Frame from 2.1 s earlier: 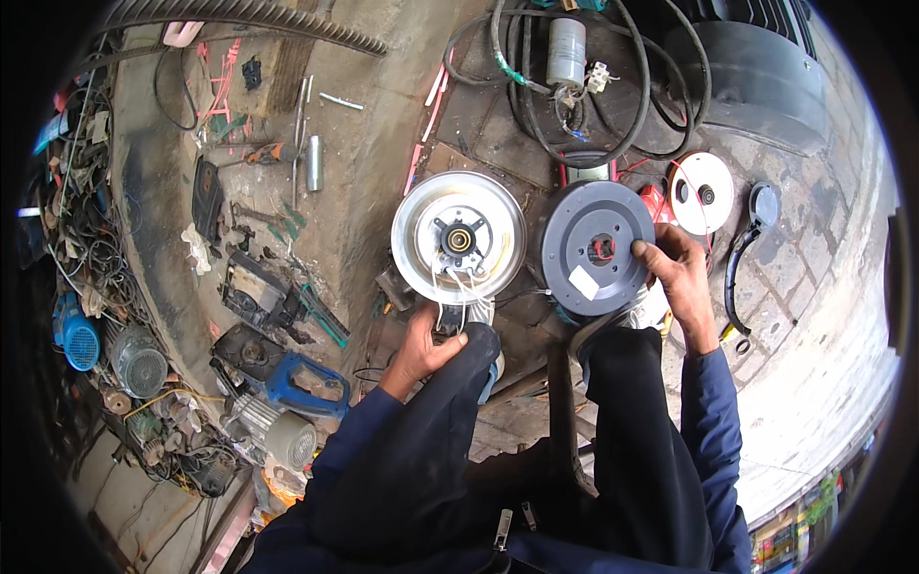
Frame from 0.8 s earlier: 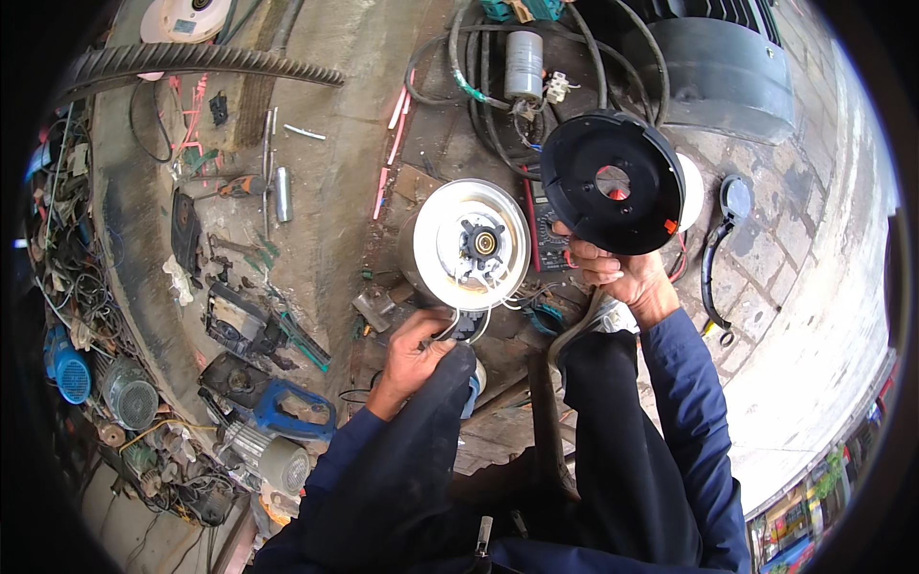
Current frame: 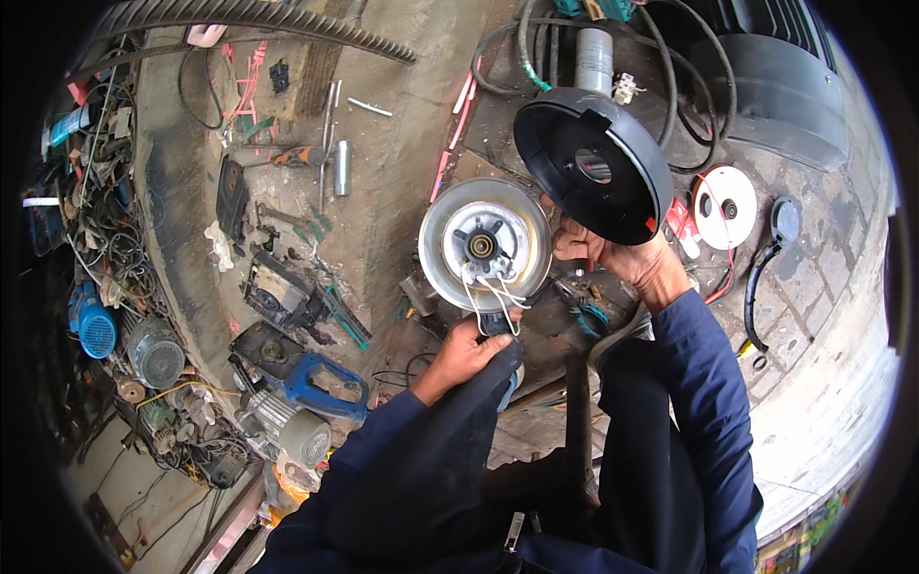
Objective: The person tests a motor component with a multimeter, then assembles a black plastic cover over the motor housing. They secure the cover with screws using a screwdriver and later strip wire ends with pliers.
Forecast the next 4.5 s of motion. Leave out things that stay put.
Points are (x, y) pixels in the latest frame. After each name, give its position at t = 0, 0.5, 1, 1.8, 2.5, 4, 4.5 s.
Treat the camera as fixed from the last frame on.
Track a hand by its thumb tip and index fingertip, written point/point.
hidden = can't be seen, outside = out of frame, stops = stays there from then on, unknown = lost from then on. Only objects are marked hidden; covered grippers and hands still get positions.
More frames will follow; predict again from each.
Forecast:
round black plastic cover: (593, 166) (542, 170) (536, 186) (494, 133) (499, 137) (441, 243) (435, 236)
steel kettle housing with black handle and white wires: (484, 245) (460, 247) (462, 262) stops
left hand: (509, 337)/(516, 314) (484, 343)/(495, 312) (403, 254)/(378, 186) (461, 160)/(457, 146) (465, 167)/(459, 154) (402, 267)/(401, 245) (395, 273)/(389, 253)
right hand: (596, 179)/(548, 194) (566, 169)/(514, 201) (557, 182)/(523, 197) (558, 206)/(532, 207) (489, 288)/(495, 281) (483, 239)/(476, 232) (476, 231)/(471, 238)

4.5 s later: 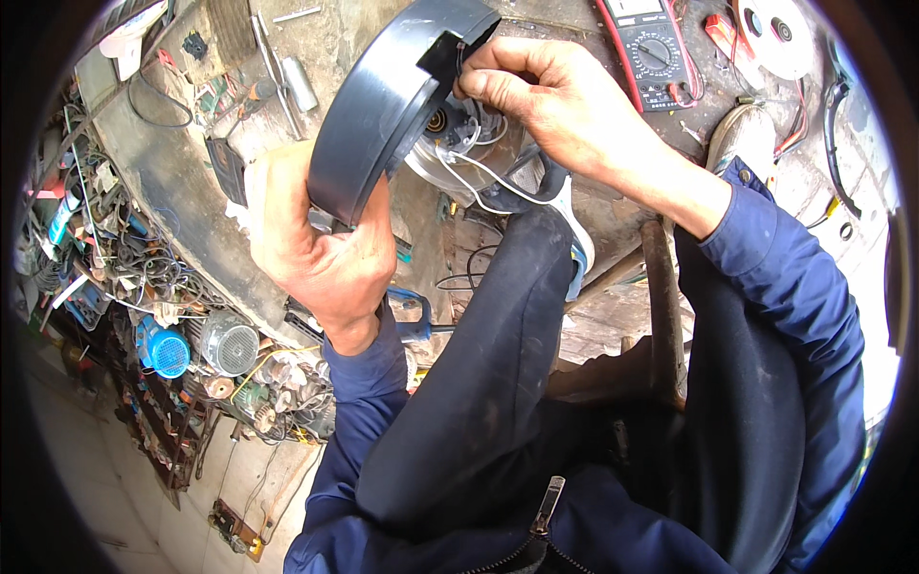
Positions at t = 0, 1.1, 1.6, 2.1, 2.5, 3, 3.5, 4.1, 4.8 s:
round black plastic cover: (399, 103) (415, 114) (426, 121) (420, 100) (420, 81) (397, 66) (393, 77) (383, 80) (380, 79)
left hand: (369, 165)/(343, 144) (388, 176)/(355, 155) (390, 185)/(367, 157) (392, 173)/(363, 145) (395, 137)/(347, 125) (377, 119)/(339, 116) (370, 128)/(322, 111) (354, 128)/(298, 100) (347, 127)/(300, 100)
right hand: (461, 84)/(465, 96) (471, 67)/(457, 72) (467, 61)/(446, 80) (476, 47)/(450, 63) (484, 31)/(464, 38) (467, 12)/(450, 33) (462, 32)/(477, 42) (453, 26)/outside (459, 34)/outside

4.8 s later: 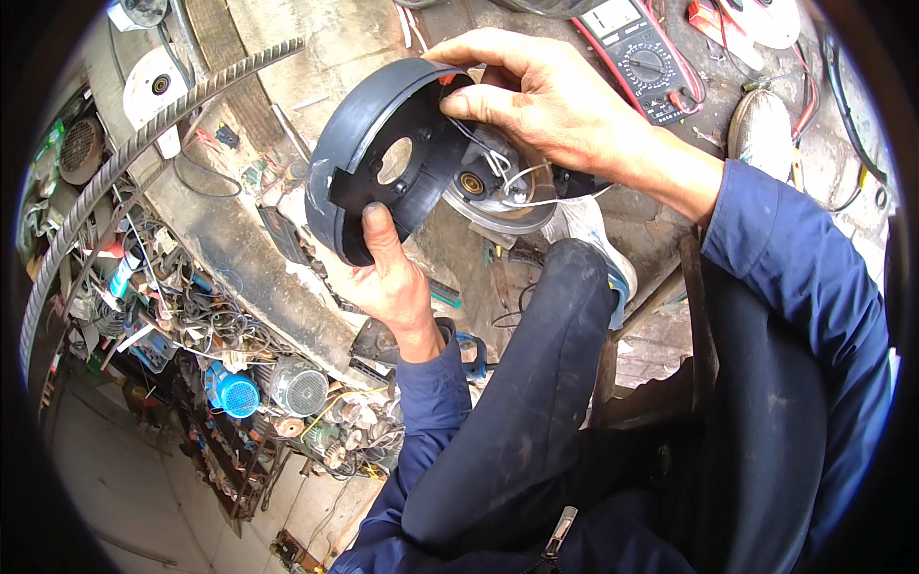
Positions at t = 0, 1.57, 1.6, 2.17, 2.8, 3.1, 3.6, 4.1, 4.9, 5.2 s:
round black plastic cover: (388, 159) (486, 182) (490, 182) (507, 180) (501, 194) (495, 192) (513, 166) (516, 164) (506, 171) (497, 166)
left hand: (368, 205)/(327, 184) (398, 236)/(430, 183) (407, 226)/(438, 180) (469, 220)/(455, 177) (466, 153)/(444, 76) (473, 156)/(475, 67) (466, 161)/(461, 88) (472, 167)/(464, 90) (460, 164)/(456, 91) (445, 165)/(437, 90)
right hand: (443, 106)/(424, 69) (545, 93)/(467, 81) (547, 94)/(468, 83) (553, 106)/(483, 94) (538, 115)/(466, 105) (514, 117)/(455, 105) (504, 110)/(477, 44) (516, 122)/(502, 78) (509, 138)/(501, 122) (513, 119)/(492, 105)

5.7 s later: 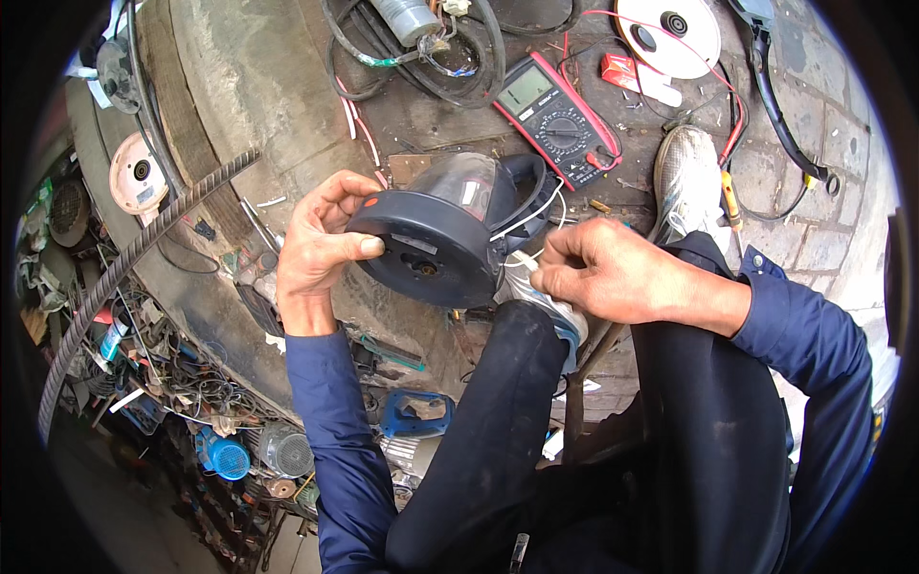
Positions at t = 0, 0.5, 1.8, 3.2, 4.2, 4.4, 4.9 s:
round black plastic cover: (424, 251) (431, 266) (428, 263) (431, 265) (437, 265) stops
left hand: (378, 253)/(373, 187) (388, 265)/(385, 206) (396, 256)/(383, 206) (406, 256)/(381, 207) (474, 293)/(359, 235) (495, 299)/(361, 259) (503, 296)/(365, 248)
right hand: (533, 280)/(549, 284) (520, 264)/(512, 278) (511, 241)/(508, 270) (514, 243)/(509, 269) (519, 239)/(518, 262) (527, 236)/(523, 259) (533, 229)/(527, 256)

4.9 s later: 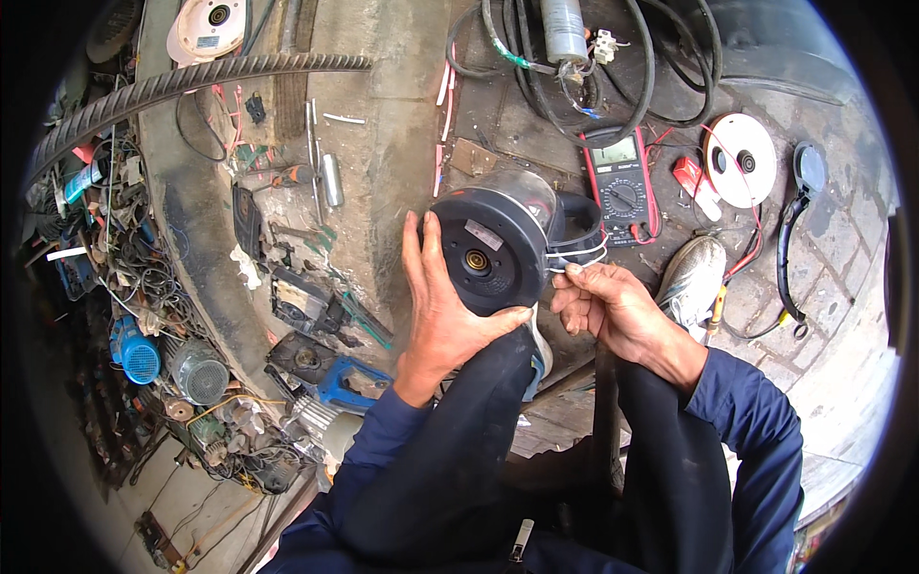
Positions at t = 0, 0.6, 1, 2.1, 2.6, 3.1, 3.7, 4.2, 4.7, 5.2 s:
round black plastic cover: (484, 254) (479, 238) (479, 231) (483, 231) (479, 233) (484, 236) (484, 225) (499, 216) stops
left hand: (517, 310)/(422, 210) (508, 301)/(423, 187) (504, 302)/(434, 175) (497, 300)/(453, 172) (496, 299)/(457, 174) (502, 307)/(467, 181) (476, 258)/(422, 190) (468, 220)/(439, 173) (449, 210)/(443, 167) (447, 212)/(441, 168)
right hand: (573, 264)/(556, 284) (570, 268)/(557, 223) (562, 268)/(561, 226) (562, 261)/(559, 233) (555, 261)/(562, 229) (534, 281)/(567, 235) (538, 271)/(574, 242) (556, 201)/(575, 144) (559, 189)/(561, 143) (549, 188)/(555, 140)

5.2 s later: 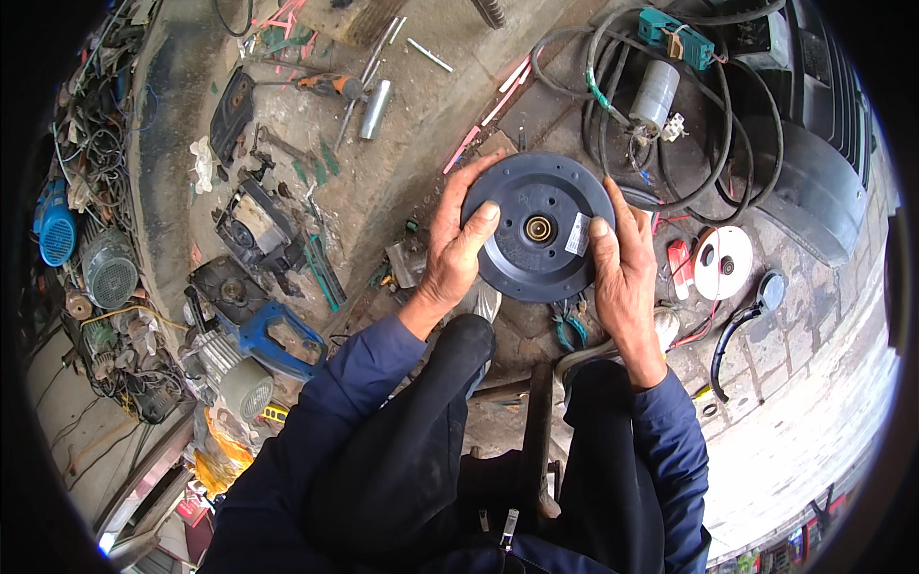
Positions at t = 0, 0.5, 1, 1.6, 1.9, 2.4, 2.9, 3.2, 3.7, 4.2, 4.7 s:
small screw: hidden hidden hidden hidden hidden hidden (676, 281) (598, 233) (584, 211) hidden hidden
left hand: (496, 203)/(496, 155) (500, 208)/(492, 156) (501, 211)/(484, 156) (511, 228)/(482, 152) (511, 229)/(485, 156) (520, 229)/(488, 160) (526, 231)/(495, 163) (527, 230)/(499, 162) (526, 231)/(505, 162) (529, 229)/(505, 161) (520, 227)/(498, 160)
right hand: (592, 224)/(609, 183) (587, 222)/(605, 181) (587, 220)/(603, 181) (645, 288)/(645, 282) (658, 283)/(666, 276) (657, 274)/(663, 272) (677, 285)/(675, 280) (605, 245)/(597, 229) (594, 221)/(594, 213) (580, 213)/(579, 200) (565, 218)/(568, 196)

